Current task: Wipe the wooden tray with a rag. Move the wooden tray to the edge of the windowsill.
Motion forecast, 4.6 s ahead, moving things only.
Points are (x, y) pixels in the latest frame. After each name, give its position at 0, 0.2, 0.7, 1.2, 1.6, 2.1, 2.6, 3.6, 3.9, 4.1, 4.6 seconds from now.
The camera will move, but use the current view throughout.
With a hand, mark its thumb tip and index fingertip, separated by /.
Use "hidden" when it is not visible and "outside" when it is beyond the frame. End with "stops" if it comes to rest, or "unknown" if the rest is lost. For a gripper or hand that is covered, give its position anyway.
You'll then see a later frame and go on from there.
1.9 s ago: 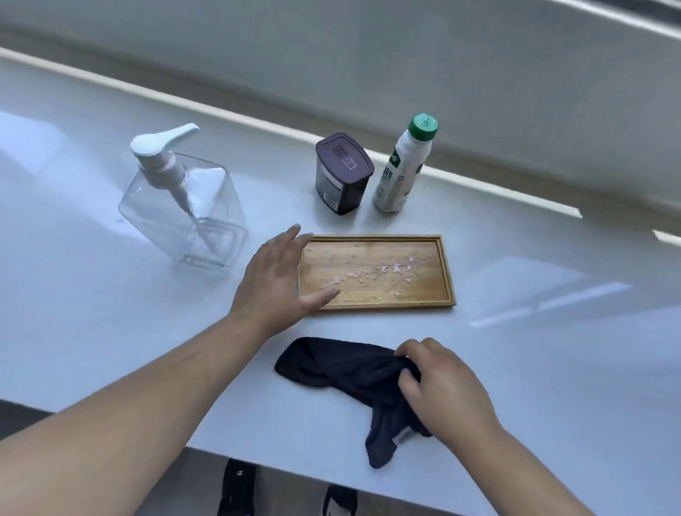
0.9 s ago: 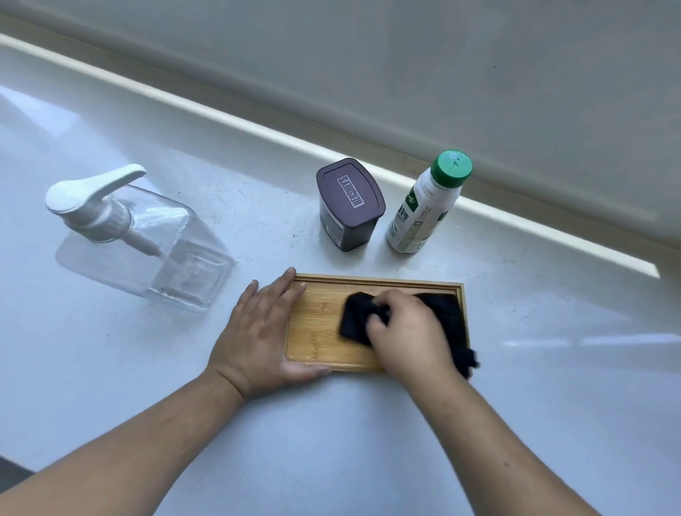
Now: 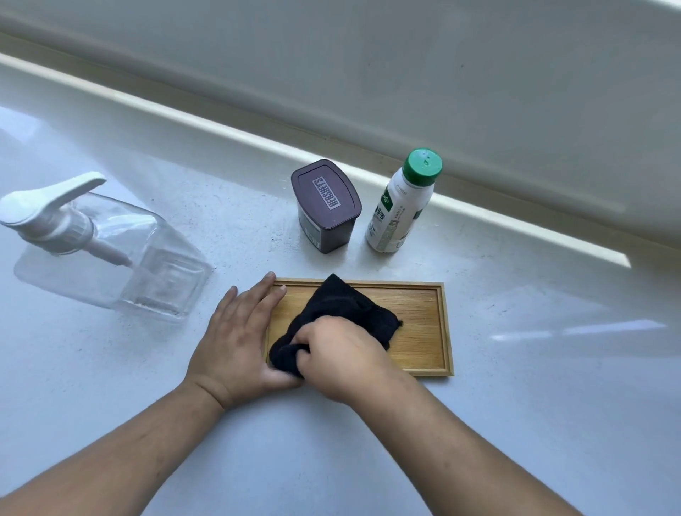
wooden tray: (360, 328) (360, 328) (360, 328) (360, 328) (360, 328) (353, 328) (450, 331) outside outside stops
dark rag: (335, 314) (418, 312) (347, 318) (337, 323) (433, 345) (408, 439) stops
left hand: (305, 374)/(283, 287) (314, 376)/(285, 289) (308, 372)/(283, 293) (283, 348)/(285, 291) (310, 377)/(282, 299) (290, 324)/(274, 302) (399, 321)/(390, 301) outside outside outside (449, 372)/(398, 259)
right hand: (307, 350)/(293, 353) (403, 318)/(396, 321) (316, 358)/(317, 363) (278, 351)/(276, 347) (406, 392)/(400, 395) (450, 314)/(461, 306) (619, 320)/(572, 313) outside outside outside (633, 366)/(648, 276)

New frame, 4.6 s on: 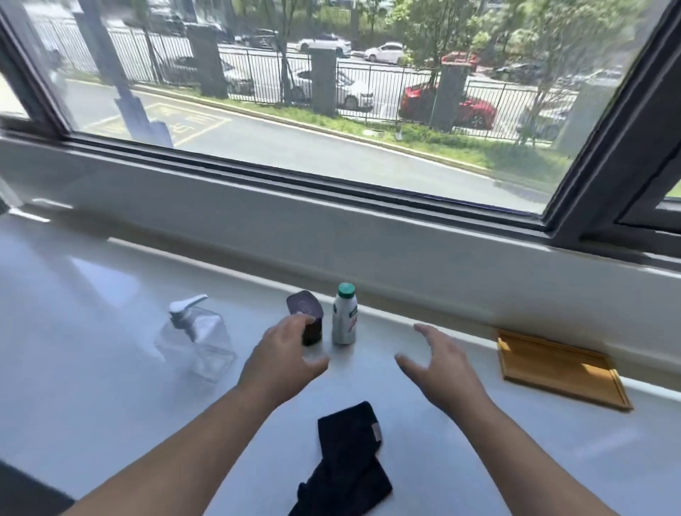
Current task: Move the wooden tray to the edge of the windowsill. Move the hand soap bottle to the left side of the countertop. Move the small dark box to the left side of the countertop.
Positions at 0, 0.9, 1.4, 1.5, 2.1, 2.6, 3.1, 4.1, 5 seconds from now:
clear pump soap bottle: (197, 340) (197, 340) (101, 297) (39, 297) outside hidden outside outside outside
left hand: (326, 354)/(312, 317) (201, 336)/(158, 295) (105, 300)/(75, 265) (44, 300)/(2, 263) outside unknown
right hand: (400, 354)/(418, 325) (226, 348)/(243, 336) (131, 325)/(145, 309) (78, 326)/(94, 309) outside unknown

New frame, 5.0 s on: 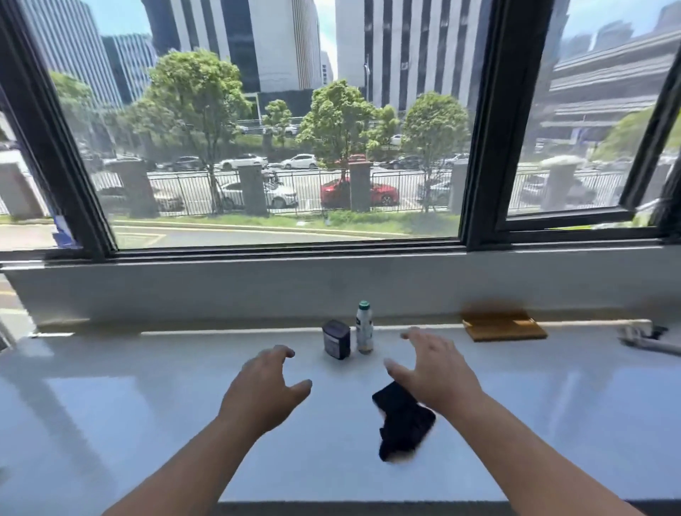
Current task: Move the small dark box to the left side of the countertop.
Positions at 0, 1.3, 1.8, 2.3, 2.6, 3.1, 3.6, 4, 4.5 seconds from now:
small dark box: (336, 339) (336, 339) (346, 334) (221, 350) (9, 454) outside outside outside outside
left hand: (308, 377)/(292, 348) (331, 325)/(322, 313) (353, 333)/(343, 318) (239, 349)/(213, 333) (43, 449)/outside outside outside outside outside
right hand: (388, 362)/(402, 334) (363, 332)/(367, 328) (354, 345)/(356, 343) (239, 359)/(233, 355) (44, 458)/(33, 453) outside outside outside outside

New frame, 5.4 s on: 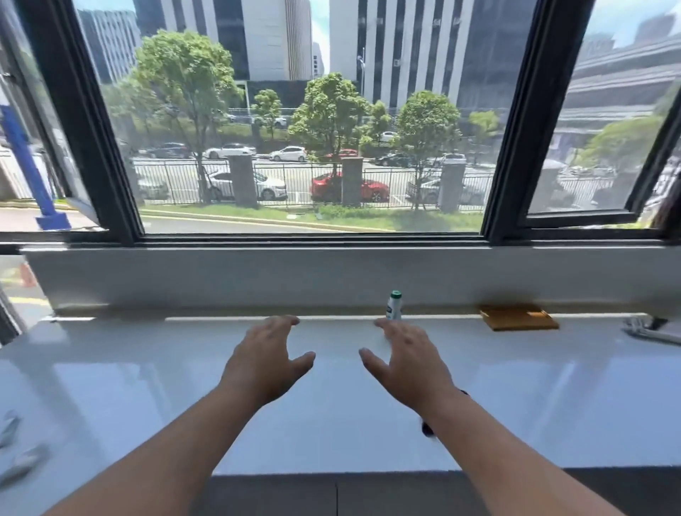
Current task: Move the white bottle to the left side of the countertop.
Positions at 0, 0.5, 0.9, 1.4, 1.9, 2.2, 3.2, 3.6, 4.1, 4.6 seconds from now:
white bottle with green cap: (394, 307) (394, 307) (394, 307) (394, 307) (394, 307) (394, 309) (71, 452) outside outside outside
left hand: (311, 348)/(295, 313) (456, 318)/(437, 288) (433, 301)/(420, 279) (401, 289)/(388, 271) (408, 304)/(387, 290) (404, 309)/(392, 306) (108, 435)/(57, 446) outside outside outside
right hand: (364, 348)/(376, 321) (503, 319)/(509, 302) (476, 301)/(484, 288) (443, 287)/(451, 277) (416, 310)/(414, 307) (404, 316)/(403, 317) (121, 457)/(96, 468) outside outside outside

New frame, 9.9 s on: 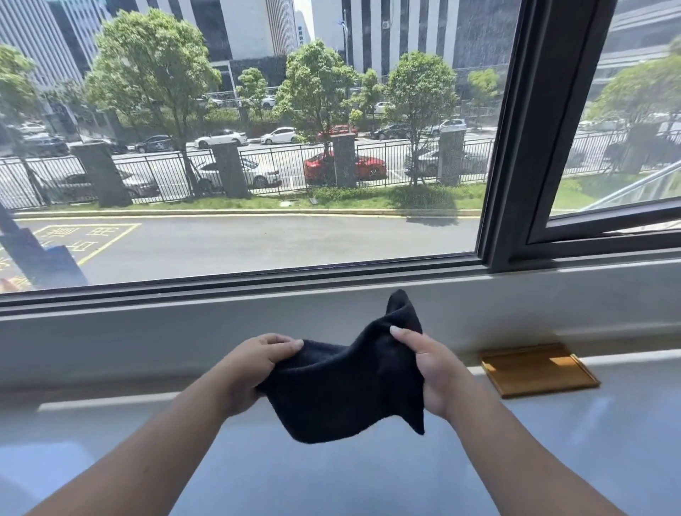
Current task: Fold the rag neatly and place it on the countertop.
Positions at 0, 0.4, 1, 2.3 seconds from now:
dark rag: (349, 383) (342, 373) (345, 361) (360, 499)
left hand: (304, 346)/(301, 355) (284, 351)/(280, 329) (280, 333)/(272, 344) (337, 496)/(325, 462)
right hand: (389, 335)/(380, 335) (400, 356)/(403, 319) (412, 339)/(419, 349) (381, 493)/(386, 452)

